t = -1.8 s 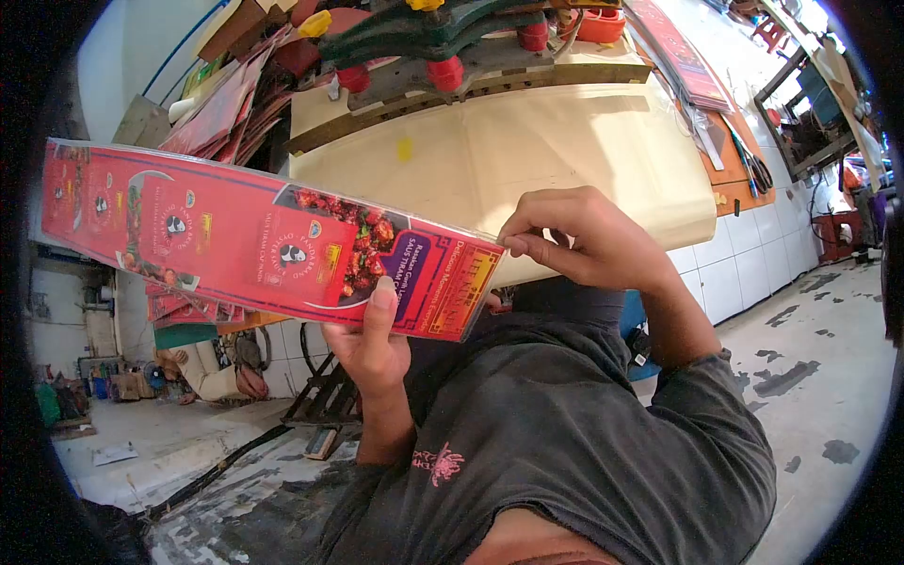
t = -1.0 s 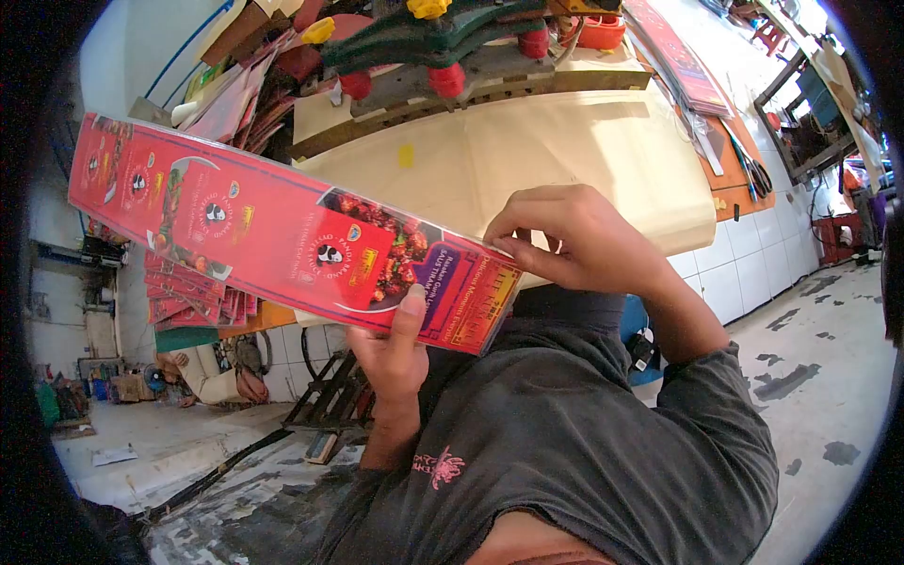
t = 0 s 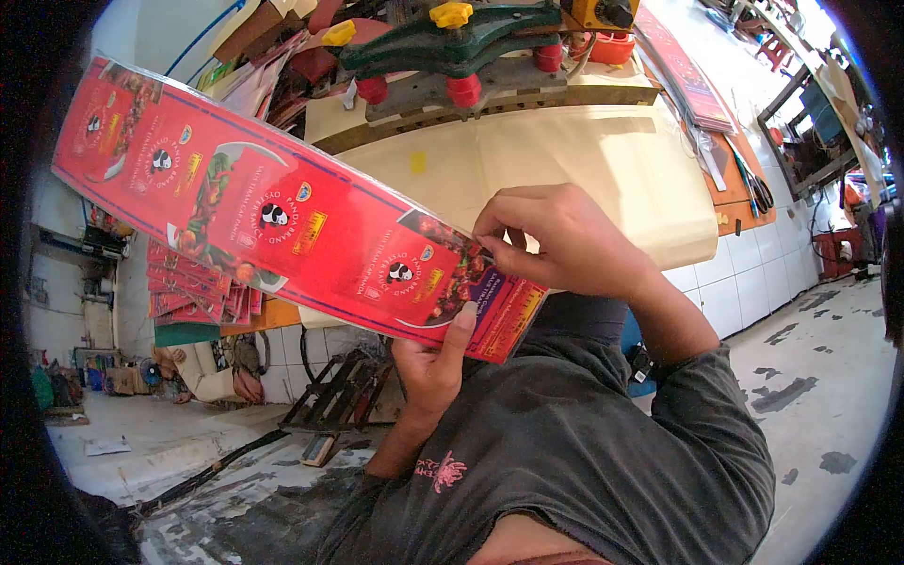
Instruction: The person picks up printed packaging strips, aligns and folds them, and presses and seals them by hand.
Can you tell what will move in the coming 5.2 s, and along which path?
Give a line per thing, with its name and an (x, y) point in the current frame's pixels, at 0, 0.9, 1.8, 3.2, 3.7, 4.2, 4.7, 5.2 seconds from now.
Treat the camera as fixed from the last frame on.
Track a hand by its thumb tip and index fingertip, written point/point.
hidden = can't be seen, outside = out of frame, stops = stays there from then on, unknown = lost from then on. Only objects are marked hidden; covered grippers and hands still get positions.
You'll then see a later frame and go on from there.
red printed packaging strip: (287, 222) (322, 249) (344, 244) (496, 231) (462, 232) (460, 231) (483, 233) (485, 223)
left hand: (468, 312)/(459, 289) (450, 294)/(434, 271) (502, 325)/(495, 305) (410, 270)/(396, 242) (424, 251)/(425, 231) (436, 250)/(435, 228) (311, 281)/(314, 245) (309, 268)/(320, 254)
right hand: (494, 246)/(491, 237) (500, 245)/(490, 232) (533, 172)/(536, 167) (562, 163)/(566, 159) (356, 192)/(343, 179) (265, 219)/(280, 203) (312, 264)/(309, 251) (306, 274)/(302, 257)

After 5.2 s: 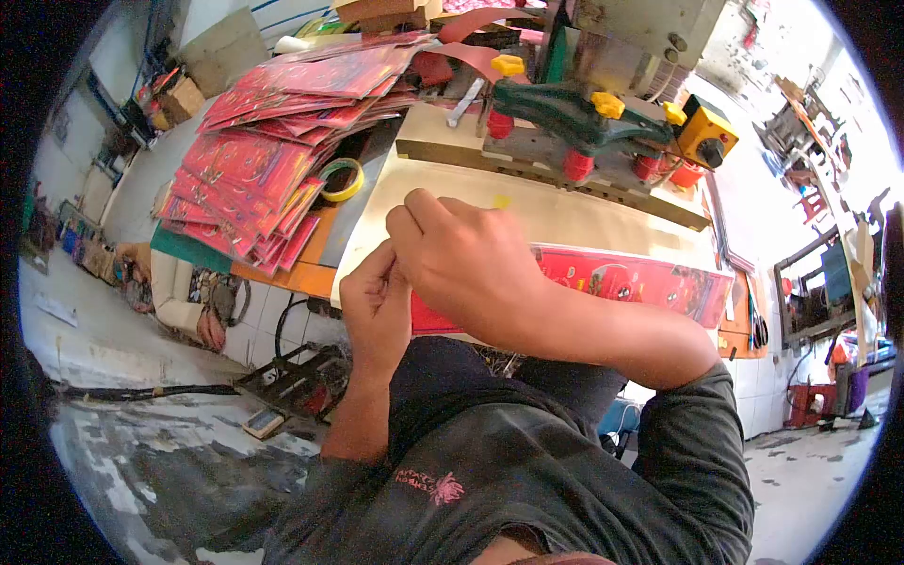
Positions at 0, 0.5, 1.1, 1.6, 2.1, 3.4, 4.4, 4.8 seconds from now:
red printed packaging strip: (586, 282) (586, 286) (591, 285) (563, 291) (601, 302) (586, 287) (442, 215) (432, 225)
thin clear plastic offcut: hidden hidden hidden (554, 210) hidden (586, 308) hidden hidden
left hand: (409, 254)/(419, 246) (425, 260)/(430, 251) (430, 261)/(437, 258) (411, 273)/(416, 263) (296, 266)/(321, 270) (445, 305)/(448, 292) (235, 265)/(238, 242) (250, 264)/(250, 237)
right hand: (412, 258)/(418, 241) (422, 237)/(437, 229) (445, 234)/(468, 229) (580, 163)/(573, 187) (651, 306)/(656, 291) (605, 340)/(618, 329) (824, 289)/(821, 299) (847, 281)/(838, 275)

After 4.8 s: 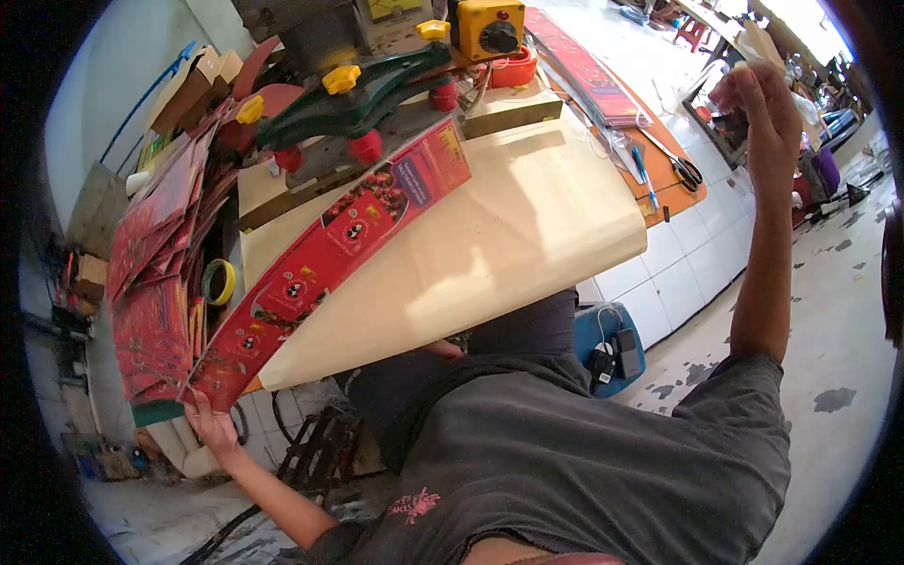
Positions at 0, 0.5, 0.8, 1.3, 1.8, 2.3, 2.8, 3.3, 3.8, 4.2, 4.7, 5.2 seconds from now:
red printed packaging strip: (311, 268) (333, 253) (368, 238) (376, 228) (394, 229) (392, 225) (388, 231) (392, 225) (341, 244) (290, 285) (217, 301) (125, 224)
left hand: (195, 397)/(185, 375) (206, 379)/(205, 357) (218, 336)/(221, 313) (222, 303)/(227, 289) (234, 303)/(230, 293) (243, 296)/(232, 274) (237, 302)/(237, 280) (245, 304)/(230, 282) (203, 331)/(197, 316) (178, 365)/(182, 340) (253, 336)/(235, 315) (108, 250)/(109, 242)
right hand: (744, 73)/(730, 72) (563, 129)/(555, 117) (567, 145)/(555, 154) (567, 156)/(559, 173) (573, 154)/(556, 155) (582, 175)/(584, 145) (589, 158)/(589, 142) (595, 170)/(598, 147) (594, 171)/(587, 161) (579, 182)/(559, 165) (452, 260)/(428, 262) (465, 243)/(463, 250)

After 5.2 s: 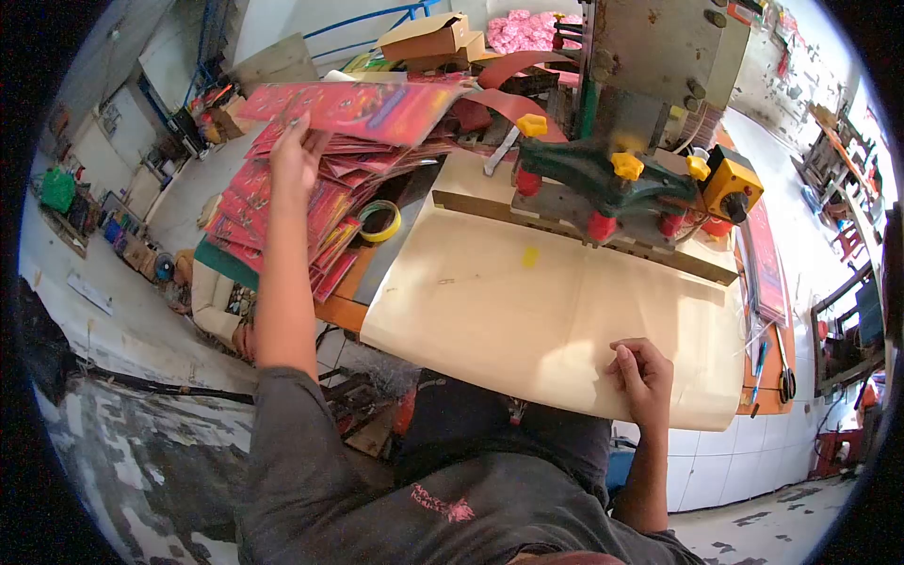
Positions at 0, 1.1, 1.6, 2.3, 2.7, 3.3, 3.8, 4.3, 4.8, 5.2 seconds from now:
red printed packaging strip: (339, 110) (368, 116) (385, 118) stops
thin clear plastic offcut: hidden hidden (711, 363) (715, 365) (715, 366) (686, 456) (613, 462) (564, 468) (589, 468) (607, 467)
left hand: (303, 116)/(307, 110) (394, 144)/(384, 124) (400, 255)/(403, 225) (436, 306)/(444, 294) (439, 305)/(446, 296) (440, 304)/(446, 295) (442, 307)/(448, 296) stops
right hand: (624, 347)/(616, 351) (662, 365)/(655, 364) (778, 320)/(780, 317) (772, 320)/(776, 321) (790, 320)/(788, 319) (693, 448)/(692, 442) (506, 494)/(505, 490) (566, 409)/(569, 401) (549, 465)/(552, 459) (607, 450)/(603, 441)

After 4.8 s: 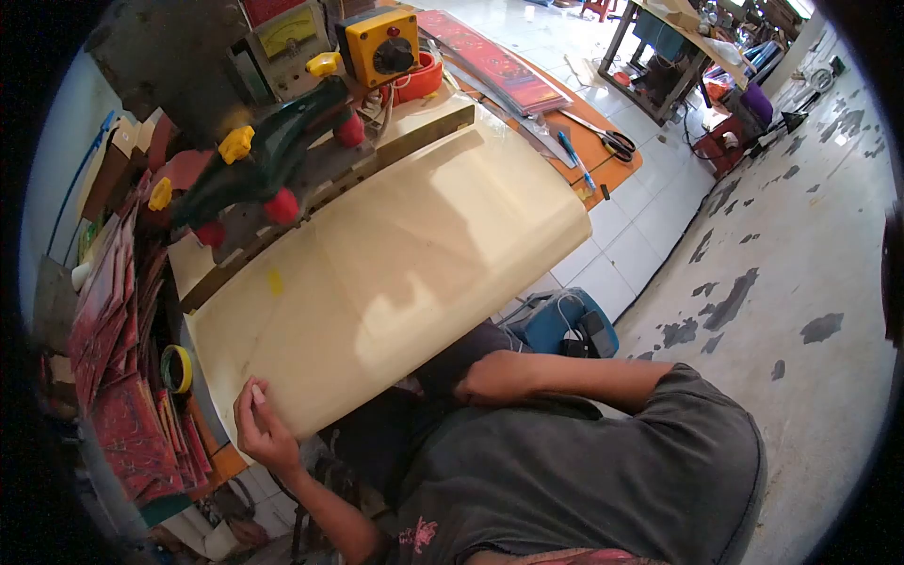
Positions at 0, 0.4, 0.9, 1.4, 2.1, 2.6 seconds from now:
thin clear plastic offcut: (506, 375) (521, 358) hidden hidden hidden hidden
right hand: (472, 406)/(472, 397) (505, 347)/(494, 342) (504, 380)/(493, 359) (520, 277)/(517, 277) (555, 315)/(552, 310) (544, 81)/(543, 82)

